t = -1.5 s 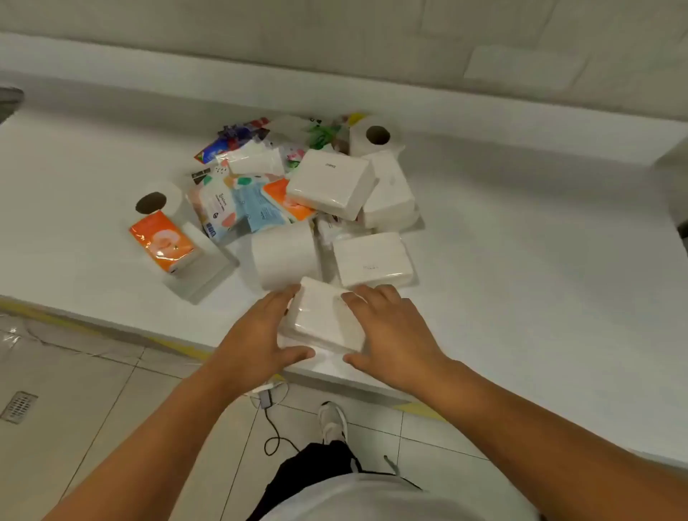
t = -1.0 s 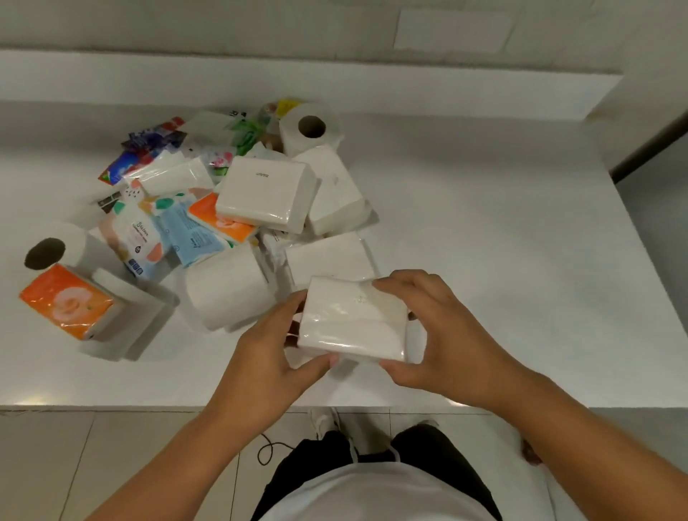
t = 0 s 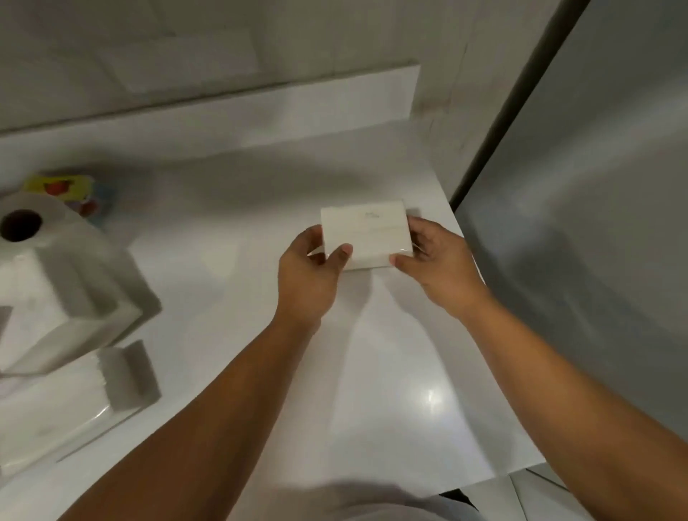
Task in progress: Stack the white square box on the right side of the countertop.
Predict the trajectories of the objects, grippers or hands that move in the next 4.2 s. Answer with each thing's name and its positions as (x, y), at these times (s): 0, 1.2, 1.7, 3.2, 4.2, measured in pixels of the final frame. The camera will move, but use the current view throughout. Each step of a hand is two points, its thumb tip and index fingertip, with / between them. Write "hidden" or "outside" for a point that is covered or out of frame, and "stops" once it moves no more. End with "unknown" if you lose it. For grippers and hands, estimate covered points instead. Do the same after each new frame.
white wrapped tissue box: (365, 233) (376, 124) (375, 136) stops
white wrapped tissue box: (59, 410) (59, 410) (59, 410) (154, 401) (373, 168)
left hand: (346, 247)/(335, 228) (360, 133)/(341, 135) (301, 181)/(290, 157) (118, 468)/(104, 376) (354, 183)/(332, 176)
right hand: (394, 261)/(395, 221) (402, 138)/(403, 127) (335, 201)/(339, 165) (133, 387)/(162, 330) (396, 167)/(409, 166)

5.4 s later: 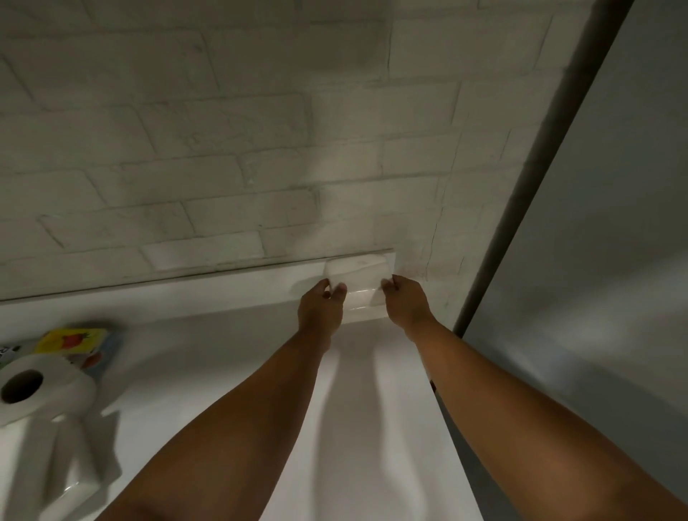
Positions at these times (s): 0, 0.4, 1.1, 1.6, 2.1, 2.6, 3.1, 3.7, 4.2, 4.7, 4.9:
white wrapped tissue box: outside outside outside outside outside (189, 418) (361, 368) (366, 335) (365, 333) (367, 343) (367, 343)
left hand: (344, 282)/(333, 280) (309, 294)/(304, 286) outside outside outside (115, 460)/(99, 407) (341, 397)/(334, 373) (359, 357)/(346, 328) (365, 359)/(346, 324) (331, 365)/(307, 325) (279, 401)/(270, 363)
right hand: (387, 281)/(380, 296) (369, 300)/(385, 273) (41, 519)/(56, 474) outside outside (202, 422)/(192, 415) (392, 384)/(390, 363) (397, 340)/(388, 332) (396, 327)/(379, 309) (379, 353)/(386, 332) (314, 392)/(315, 369)

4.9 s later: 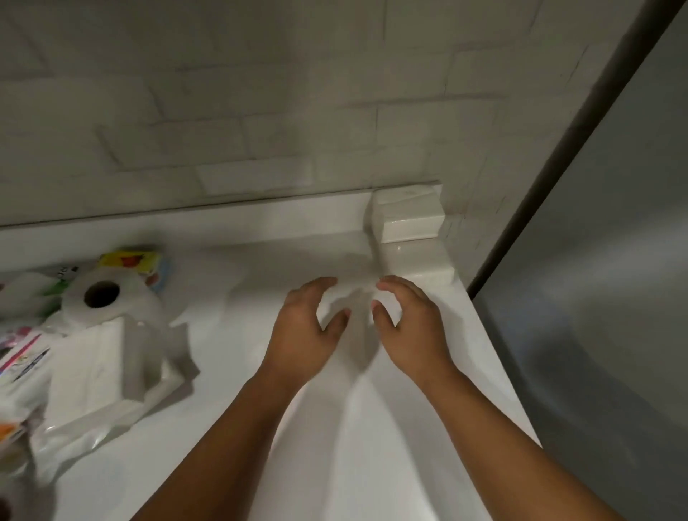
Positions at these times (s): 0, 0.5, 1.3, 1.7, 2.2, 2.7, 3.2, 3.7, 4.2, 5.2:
white wrapped tissue box: (95, 371) (95, 371) (101, 383) (165, 373) (346, 327) (419, 251) stops
white wrapped tissue box: (158, 378) (158, 378) (158, 378) (158, 378) (158, 378) (158, 378) (158, 378) (158, 378) (158, 378) (138, 372)
left hand: (347, 311)/(335, 279) (91, 388)/(88, 357) (57, 366)/(58, 333) (123, 370)/(113, 336) (313, 334)/(308, 314) (399, 252)/(390, 252) (395, 243)/(400, 236) (395, 239)/(392, 244) (331, 295)/(322, 269) (103, 379)/(95, 349)
right hand: (377, 305)/(376, 285) (158, 389)/(170, 356) (98, 404)/(122, 424) (194, 356)/(196, 360) (377, 318)/(385, 315) (450, 248)/(440, 242) (440, 239)/(431, 228) (439, 234)/(437, 227) (394, 277)/(397, 254) (108, 423)/(157, 398)

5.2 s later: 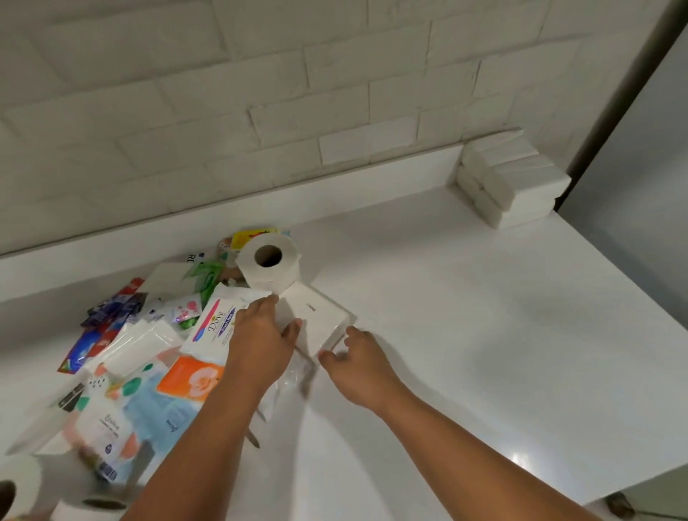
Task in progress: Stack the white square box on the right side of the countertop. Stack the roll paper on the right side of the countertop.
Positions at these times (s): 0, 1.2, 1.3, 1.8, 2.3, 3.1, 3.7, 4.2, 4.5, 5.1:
white wrapped tissue box: (315, 318) (473, 223) (498, 199) (527, 125) (510, 136) stops
white toilet paper roll: (269, 263) (269, 263) (269, 263) (269, 263) (269, 263) (269, 263) (269, 263) (274, 267) (277, 267) (366, 250)
left hand: (296, 322)/(276, 302) (453, 223)/(436, 206) (482, 200)/(460, 188) (513, 116)/(497, 127) (502, 128)/(480, 144) (508, 118)/(475, 137) (352, 218)/(342, 204) (286, 295)/(251, 247) (283, 280)/(259, 248) (382, 229)/(346, 225)
right hand: (321, 351)/(339, 335) (506, 216)/(509, 204) (532, 191)/(533, 180) (572, 109)/(559, 134) (542, 130)/(542, 147) (547, 112)/(546, 110) (395, 206)/(391, 187) (282, 268)/(291, 244) (280, 263)/(281, 256) (383, 229)/(378, 226)

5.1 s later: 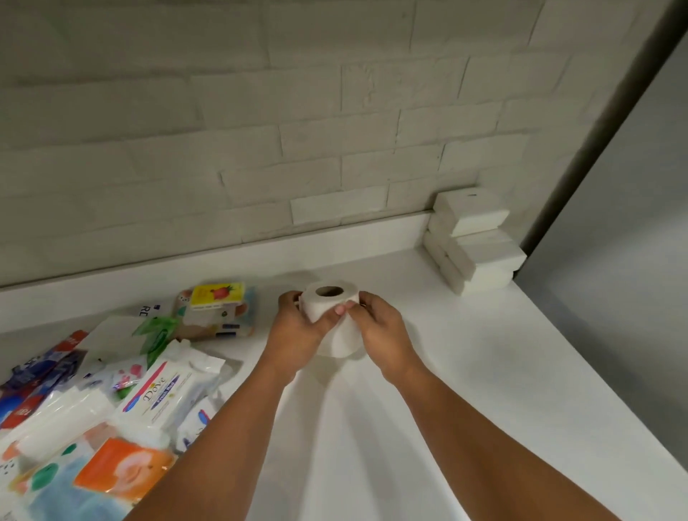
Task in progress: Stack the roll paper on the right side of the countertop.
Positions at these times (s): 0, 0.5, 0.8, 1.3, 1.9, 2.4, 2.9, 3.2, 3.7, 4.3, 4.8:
white toilet paper roll: (332, 316) (391, 284) (400, 264) (398, 251) stops
white toilet paper roll: outside outside outside outside outside outside outside outside outside (386, 367) (438, 291)
left hand: (346, 303)/(312, 292) (398, 296)/(376, 267) (409, 274)/(391, 247) (406, 261)/(385, 239) (406, 266)/(381, 245) (315, 351)/(304, 319) outside outside outside/(152, 492) (411, 398)/(372, 337) (449, 311)/(426, 273)
right hand: (349, 302)/(343, 297) (416, 279)/(412, 260) (426, 262)/(422, 250) (425, 243)/(418, 237) (430, 261)/(433, 248) (341, 334)/(333, 313) outside outside (269, 458)/(252, 439) (422, 355)/(407, 342) (449, 297)/(444, 275)

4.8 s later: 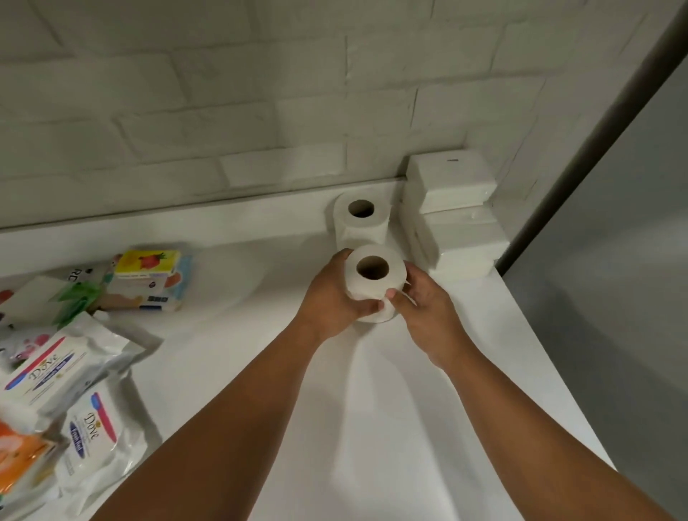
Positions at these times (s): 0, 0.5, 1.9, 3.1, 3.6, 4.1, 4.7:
white toilet paper roll: (374, 280) (374, 259) stops
white toilet paper roll: hidden hidden hidden outside outside outside (280, 295)
left hand: (388, 305)/(368, 256) (388, 281)/(363, 244) outside outside outside outside (287, 339)/(233, 269)
right hand: (387, 288)/(389, 260) (389, 254)/(388, 244) outside outside outside outside (289, 326)/(292, 283)

